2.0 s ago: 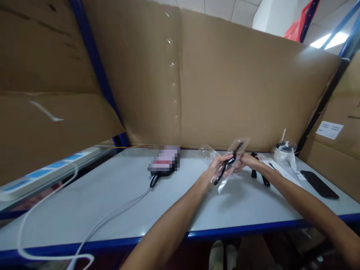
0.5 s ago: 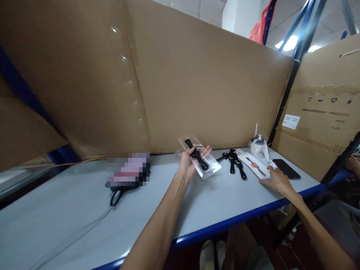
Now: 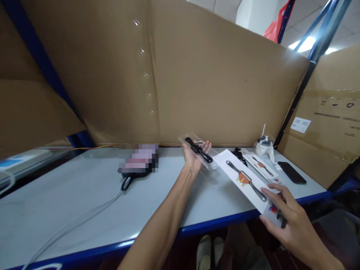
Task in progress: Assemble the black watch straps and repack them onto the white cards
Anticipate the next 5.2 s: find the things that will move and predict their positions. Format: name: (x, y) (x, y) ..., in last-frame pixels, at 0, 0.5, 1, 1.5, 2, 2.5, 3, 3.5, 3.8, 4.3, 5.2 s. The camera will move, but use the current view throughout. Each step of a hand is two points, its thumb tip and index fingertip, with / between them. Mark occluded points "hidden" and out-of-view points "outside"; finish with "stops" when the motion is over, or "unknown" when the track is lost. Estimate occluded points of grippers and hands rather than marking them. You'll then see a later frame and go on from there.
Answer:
black two-handled tool: (199, 150) (199, 150) (201, 150) (196, 140) (193, 139) hidden hidden hidden hidden hidden hidden
clear plastic blister shell: (199, 152) (200, 151) (202, 150) (196, 138) (192, 137) hidden hidden hidden hidden hidden hidden
white printed backing card: (246, 181) (244, 192) (243, 188) (218, 164) (212, 157) (200, 146) (188, 156) (166, 168) stops
clear plastic blister shell: hidden hidden hidden hidden hidden hidden hidden (200, 160) (202, 160) (210, 136) (196, 144)
left hand: (183, 145)/(196, 142) (183, 144)/(196, 142) (187, 144)/(199, 142) (189, 142)/(204, 139) (188, 142)/(206, 137) (186, 141)/(202, 135) (176, 133)/(173, 129) (178, 128)/(185, 128) (190, 129)/(198, 134) (195, 140)/(195, 140) (187, 136)/(199, 137)
right hand: (266, 213)/(262, 191) (267, 227)/(256, 203) (265, 221)/(256, 200) (229, 186)/(230, 168) (234, 163)/(231, 152) (212, 144)/(212, 135) (189, 162)/(188, 160) (206, 151)/(207, 154) (212, 158)/(212, 159) (223, 148)/(220, 148) (233, 153)/(232, 152)

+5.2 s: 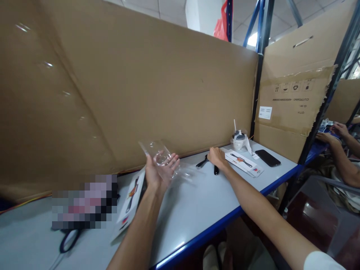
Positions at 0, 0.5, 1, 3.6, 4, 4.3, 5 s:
clear plastic blister shell: (160, 160) (163, 160) (178, 160) (173, 160) (169, 165) (170, 166) (169, 162)
black two-handled tool: (205, 160) (207, 158) (206, 143) (176, 158) (170, 165) (169, 164) (170, 160)
left hand: (146, 154)/(163, 151) (151, 151)/(168, 148) (169, 151)/(183, 153) unknown
right hand: (209, 155)/(208, 154) (203, 161)/(200, 162) (217, 134)/(212, 136) (171, 170)/(172, 167) (177, 159)/(171, 160) (190, 154)/(184, 151) (254, 171)/(259, 164)

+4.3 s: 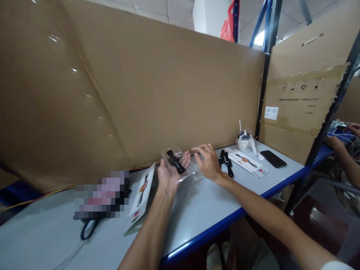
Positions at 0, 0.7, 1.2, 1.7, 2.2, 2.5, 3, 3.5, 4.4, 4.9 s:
white printed backing card: (247, 162) (249, 164) (240, 175) (217, 188) (214, 201) stops
right hand: (196, 153)/(190, 150) (259, 172)/(264, 165) (268, 197)/(266, 183) (241, 211)/(236, 196) (241, 231)/(231, 210) (240, 234)/(231, 212) (242, 229)/(233, 208) (239, 227)/(231, 207) stops

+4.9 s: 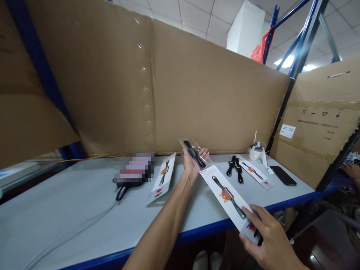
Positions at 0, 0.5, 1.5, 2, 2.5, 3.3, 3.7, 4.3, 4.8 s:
clear plastic blister shell: (195, 154) (195, 154) (194, 146) (191, 146) hidden hidden hidden hidden hidden
black two-handled tool: (195, 154) (195, 153) (194, 146) (191, 146) hidden hidden hidden hidden hidden
white printed backing card: (228, 197) (228, 199) (213, 174) (206, 164) (199, 153) (212, 162) (180, 174) stops
left hand: (184, 149)/(196, 148) (185, 148)/(197, 146) (190, 150)/(203, 147) (188, 151)/(205, 148) (190, 149)/(203, 147) (212, 146)/(207, 133) (231, 161)/(239, 150) (223, 157)/(228, 155) (216, 156)/(218, 157)
right hand: (247, 230)/(240, 208) (244, 233)/(238, 209) (222, 196)/(224, 176) (214, 172)/(210, 160) (205, 159)/(203, 152) (208, 161)/(210, 169) (208, 158)/(201, 151) (218, 155)/(216, 158) (257, 181)/(262, 176)

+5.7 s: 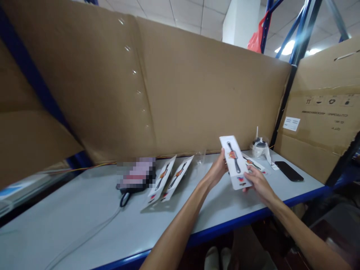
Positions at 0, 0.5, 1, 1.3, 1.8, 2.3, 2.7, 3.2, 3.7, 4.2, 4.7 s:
white printed backing card: (234, 159) (176, 143) (188, 149) (186, 149) (203, 149) (201, 149) (201, 150) (197, 152) (198, 152) (198, 152) (201, 154)
clear plastic blister shell: (200, 160) (205, 163) (209, 162) (210, 158) (206, 145) (205, 148) (205, 150) (203, 150) (206, 153) (208, 152) (210, 148)
left hand: (225, 147)/(234, 154) (155, 139)/(181, 133) (168, 143)/(188, 138) (170, 142)/(187, 142) (207, 145)/(204, 150) (207, 146)/(204, 148) (207, 147)/(202, 149) (204, 152)/(200, 149) (207, 151)/(202, 150) (204, 154)/(200, 152) (207, 150)/(204, 152)
right hand: (243, 172)/(245, 172) (199, 166)/(205, 169) (220, 162)/(219, 164) (220, 157)/(219, 157) (216, 150)/(214, 154) (212, 155)/(211, 159) (211, 157)/(210, 161) (211, 158)/(208, 161) (205, 158)/(205, 151) (211, 153)/(208, 152) (216, 150)/(211, 151)

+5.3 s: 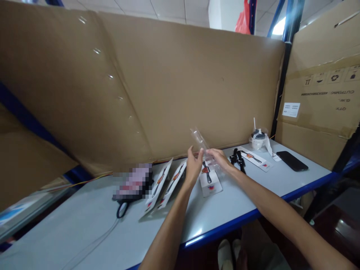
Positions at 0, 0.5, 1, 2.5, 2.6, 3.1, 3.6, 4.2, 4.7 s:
clear plastic blister shell: (202, 146) (207, 140) (216, 142) (189, 149) (189, 149) (197, 154) (207, 154) (205, 154) (209, 160)
clear plastic blister shell: (199, 145) (186, 147) (196, 156) (211, 181) stops
black two-handled tool: (234, 157) hidden hidden (231, 164) (231, 165) (221, 151) (219, 152) (219, 150) (210, 157)
left hand: (204, 150)/(197, 146) (194, 148)/(193, 150) (200, 156)/(196, 153) (178, 145)/(194, 143) (178, 145)/(194, 144) (190, 146)/(199, 147) (199, 147)/(210, 150) (198, 147)/(208, 150) (203, 150)/(215, 150)
right hand: (207, 151)/(205, 154) (213, 147)/(207, 147) (219, 144)/(214, 145) (226, 158)/(230, 152) (225, 156)/(229, 153) (217, 145)/(216, 147) (214, 146)/(214, 147) (215, 147)/(215, 144) (210, 156)/(206, 149)

